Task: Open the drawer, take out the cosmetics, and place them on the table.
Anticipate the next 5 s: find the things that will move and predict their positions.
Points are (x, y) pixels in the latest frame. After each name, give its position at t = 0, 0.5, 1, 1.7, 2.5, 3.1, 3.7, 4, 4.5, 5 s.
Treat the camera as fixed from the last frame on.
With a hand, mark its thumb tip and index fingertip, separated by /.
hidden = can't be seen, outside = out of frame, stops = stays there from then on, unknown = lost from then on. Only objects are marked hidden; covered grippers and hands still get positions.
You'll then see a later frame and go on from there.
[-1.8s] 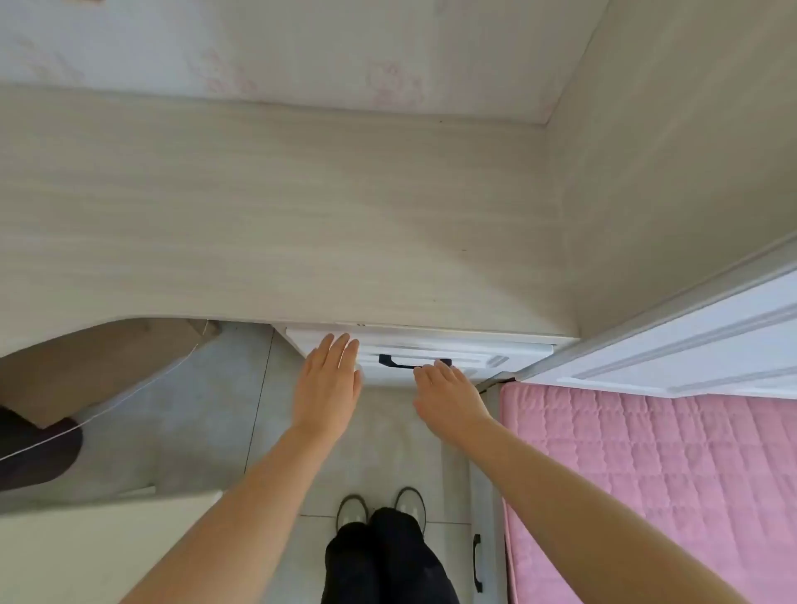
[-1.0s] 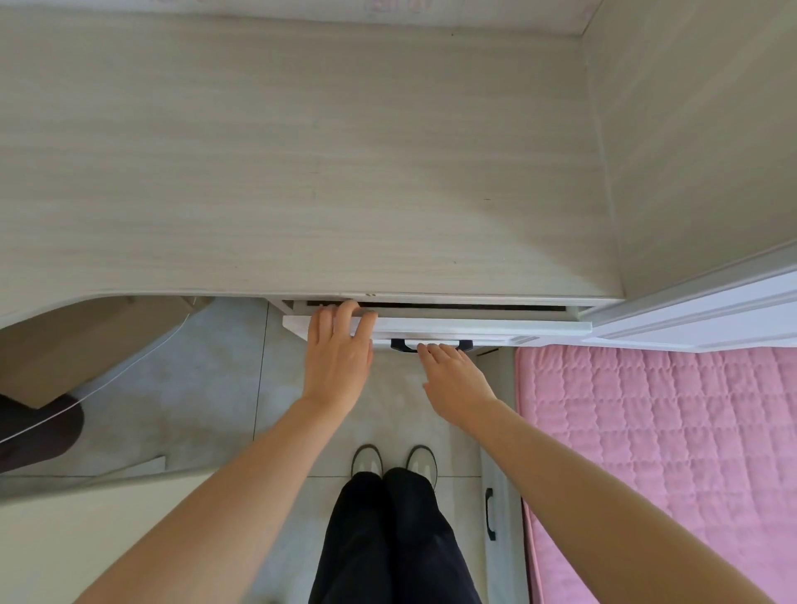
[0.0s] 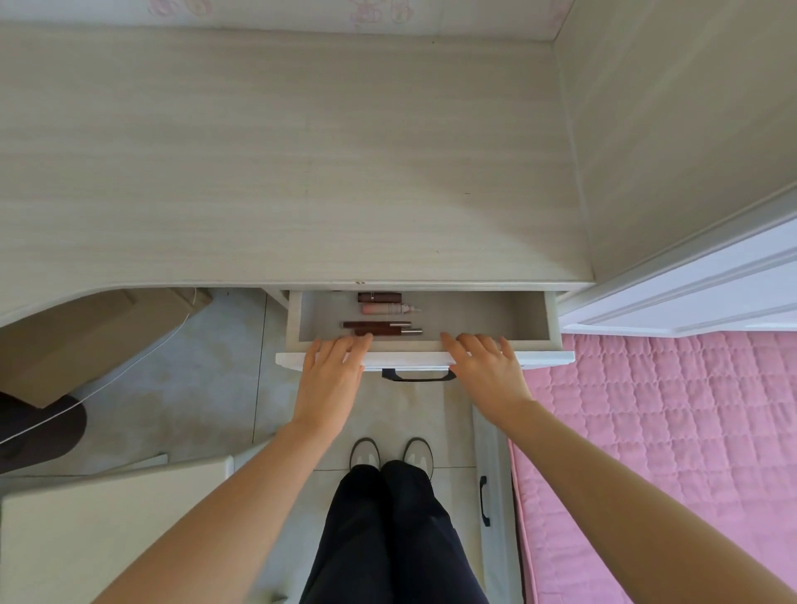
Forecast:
white drawer with black handle: (423, 326) (423, 354) (425, 372) (426, 386) stops
round silver compact with key ring: hidden (348, 380) (348, 380) (348, 380) (355, 347) (359, 356) (358, 362) (327, 297) (252, 143) (267, 142)
small white ornate jar: hidden (463, 380) (463, 380) (463, 380) (441, 341) (434, 355) (427, 348) (404, 285) (334, 136) (319, 132)
left hand: (354, 372)/(362, 340) (350, 442)/(360, 409) (351, 498)/(363, 461) (352, 406)/(352, 407) (342, 370)/(331, 340) (356, 373)/(338, 345) (366, 362)/(351, 350) (342, 302)/(334, 289) (269, 151)/(265, 145) (280, 144)/(271, 134)
right hand: (463, 381)/(454, 344) (467, 442)/(456, 405) (472, 499)/(460, 460) (459, 417)/(459, 398) (436, 359)/(450, 342) (427, 381)/(437, 352) (421, 363)/(432, 339) (404, 315)/(415, 286) (344, 168)/(357, 145) (324, 145)/(338, 132)

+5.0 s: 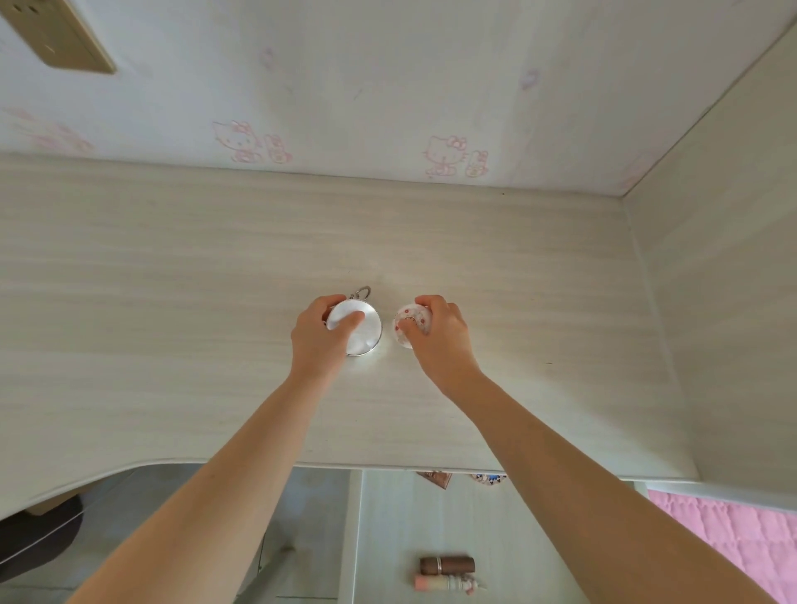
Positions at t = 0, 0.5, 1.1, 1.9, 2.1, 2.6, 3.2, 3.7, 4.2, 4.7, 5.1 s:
round silver compact with key ring: (355, 328) (358, 331) (361, 330) (361, 312) stops
square brown eyeshadow palette: (435, 478) (435, 478) (435, 478) (435, 478) (435, 478) (435, 478) (442, 464) (439, 477) (434, 518) (435, 549) (412, 558)
round blue and rose-gold compact: (488, 478) (488, 478) (488, 478) (488, 478) (488, 478) (488, 478) (490, 468) (494, 483) (497, 524) (508, 573) (498, 577)
left hand: (359, 312)/(347, 297) (360, 316)/(352, 304) (372, 351)/(366, 317) (381, 385)/(378, 347) (399, 450)/(400, 415) (446, 547)/(446, 514) (446, 473)/(428, 449) (442, 495)/(423, 461) (449, 526)/(426, 497) (442, 552)/(422, 522) (418, 559)/(396, 523)
right hand: (406, 317)/(418, 297) (411, 326)/(418, 307) (399, 350)/(415, 310) (437, 391)/(454, 345) (464, 452)/(476, 407) (514, 561)/(518, 515) (483, 477)/(508, 446) (480, 497)/(514, 455) (492, 529)/(510, 502) (504, 567)/(520, 538) (496, 564)/(515, 531)

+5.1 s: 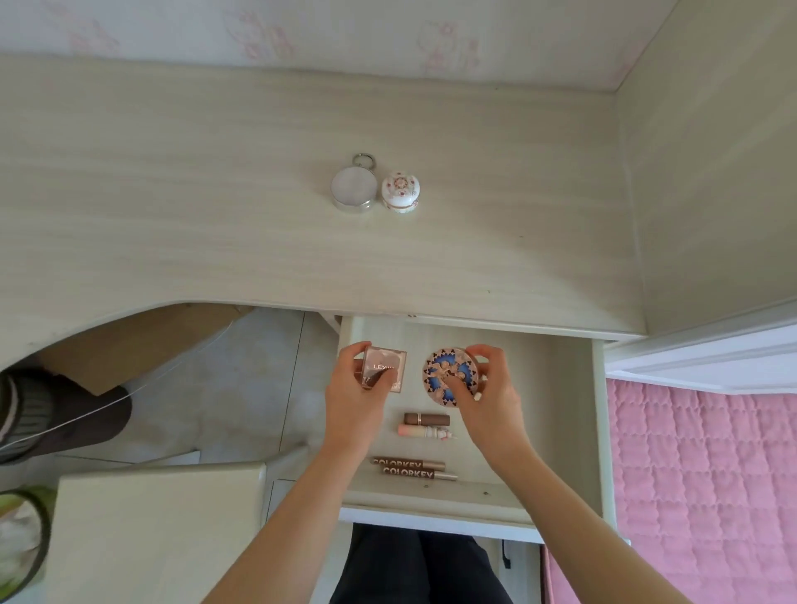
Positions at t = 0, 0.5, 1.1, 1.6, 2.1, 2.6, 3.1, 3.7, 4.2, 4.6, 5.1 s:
square brown eyeshadow palette: (384, 369) (348, 276) (346, 240) (350, 237) (350, 231) stops
round blue and rose-gold compact: (450, 376) (407, 273) (392, 236) (391, 241) (394, 234) stops
short brown lipstick: (427, 418) (427, 418) (427, 418) (427, 418) (427, 418) (427, 418) (427, 418) (427, 421) (447, 410) (469, 429) (448, 453)
pink and cream cosmetic tube: (425, 432) (425, 432) (425, 432) (425, 432) (425, 432) (425, 432) (425, 432) (420, 434) (432, 443) (411, 426) (412, 448)
left hand: (389, 372)/(373, 343) (351, 277)/(338, 252) (349, 237)/(336, 220) (353, 233)/(338, 225) (351, 227)/(333, 225) (367, 313)/(365, 283) (401, 435)/(406, 424) (411, 435)/(416, 426) (401, 454)/(419, 441) (401, 438)/(406, 424) (410, 462)/(406, 450)
right hand: (451, 374)/(468, 348) (408, 271)/(426, 249) (398, 234)/(411, 216) (399, 235)/(411, 222) (404, 227)/(421, 214) (432, 315)/(438, 288) (457, 424)/(452, 401) (433, 422)/(433, 411) (465, 425)/(458, 407) (473, 438)/(466, 433) (450, 462)/(449, 461)

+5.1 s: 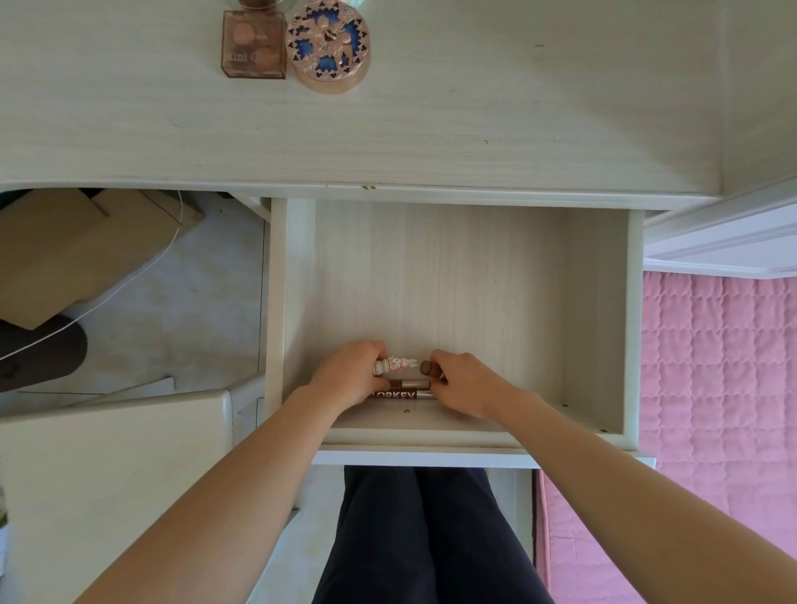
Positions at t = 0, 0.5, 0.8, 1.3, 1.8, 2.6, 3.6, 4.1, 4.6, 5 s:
short brown lipstick: (432, 369) (422, 383) (406, 380) (411, 373) (479, 352) (515, 146) (474, 12) (474, 17) (470, 33) (467, 38)
pink and cream cosmetic tube: (390, 365) (374, 366) (369, 357) (358, 342) (374, 332) (417, 129) outside outside outside (415, 22)
slim brown Colorkey makeup pen: (396, 384) (378, 375) (370, 367) (363, 353) (388, 348) (436, 151) (439, 38) (431, 21) (433, 32) (433, 32)
slim reddish-brown Colorkey makeup pen: (402, 394) (401, 393) (393, 392) (408, 379) (466, 350) (493, 143) (456, 27) (448, 25) stops
left hand: (387, 382)/(381, 368) (371, 379)/(368, 370) (366, 371)/(366, 363) (367, 356)/(364, 358) (398, 343)/(397, 345) (446, 135)/(436, 146) (438, 14)/(423, 17) (414, 19)/(406, 12) (402, 30)/(409, 18) (416, 130)/(434, 80)
right hand: (435, 379)/(434, 378) (433, 390)/(422, 386) (418, 384)/(409, 383) (433, 385)/(422, 379) (476, 366)/(468, 351) (501, 156)/(492, 146) (473, 27)/(469, 35) (466, 21)/(485, 23) (488, 11)/(490, 14) (515, 112)/(513, 73)

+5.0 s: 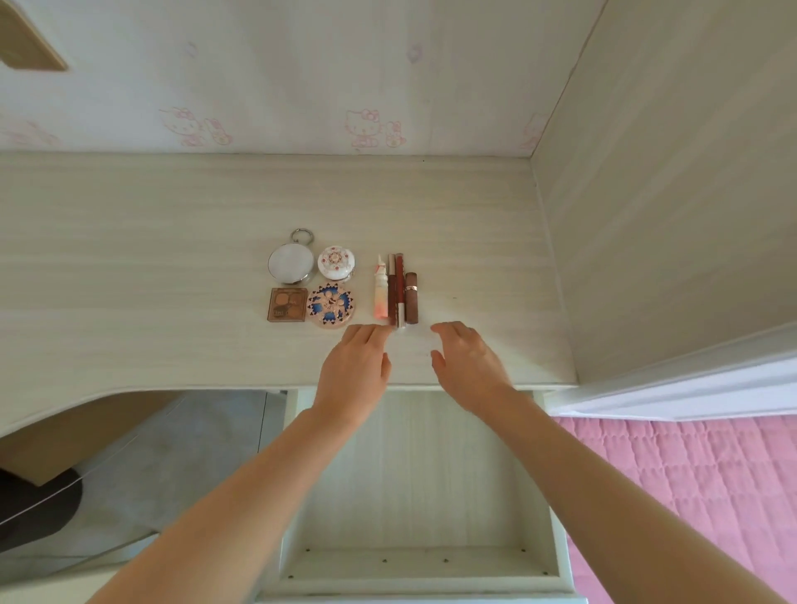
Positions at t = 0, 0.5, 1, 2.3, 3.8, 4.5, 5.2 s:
white drawer with black handle: (421, 492) (421, 492) (413, 474) (414, 436) (414, 414) (412, 401) (412, 397)
left hand: (379, 358)/(389, 331) (405, 558)/(400, 509) outside/(383, 564) (361, 516)/(368, 481) (347, 426)/(349, 430) (356, 404)/(360, 401) (355, 392)/(358, 383)
right hand: (436, 346)/(435, 322) (457, 545)/(450, 509) outside/(450, 563) (490, 524)/(459, 485) (508, 423)/(511, 433) (497, 414)/(492, 401) (504, 404)/(489, 387)

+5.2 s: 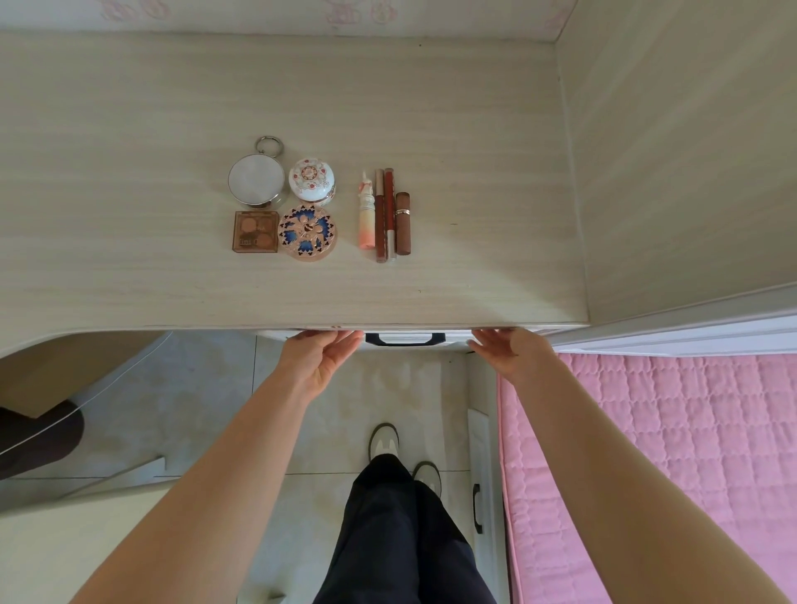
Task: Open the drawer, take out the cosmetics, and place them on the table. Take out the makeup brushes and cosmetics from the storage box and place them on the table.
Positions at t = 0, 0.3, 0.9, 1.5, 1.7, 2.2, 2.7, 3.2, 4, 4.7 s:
left hand: (341, 333)/(345, 323) (344, 343)/(330, 332) (404, 458)/(405, 428) (419, 556)/(438, 513) (428, 593)/(454, 550) outside outside outside outside outside
right hand: (505, 345)/(489, 326) (491, 345)/(491, 334) (512, 466)/(517, 432) outside/(518, 569) outside outside outside outside outside outside

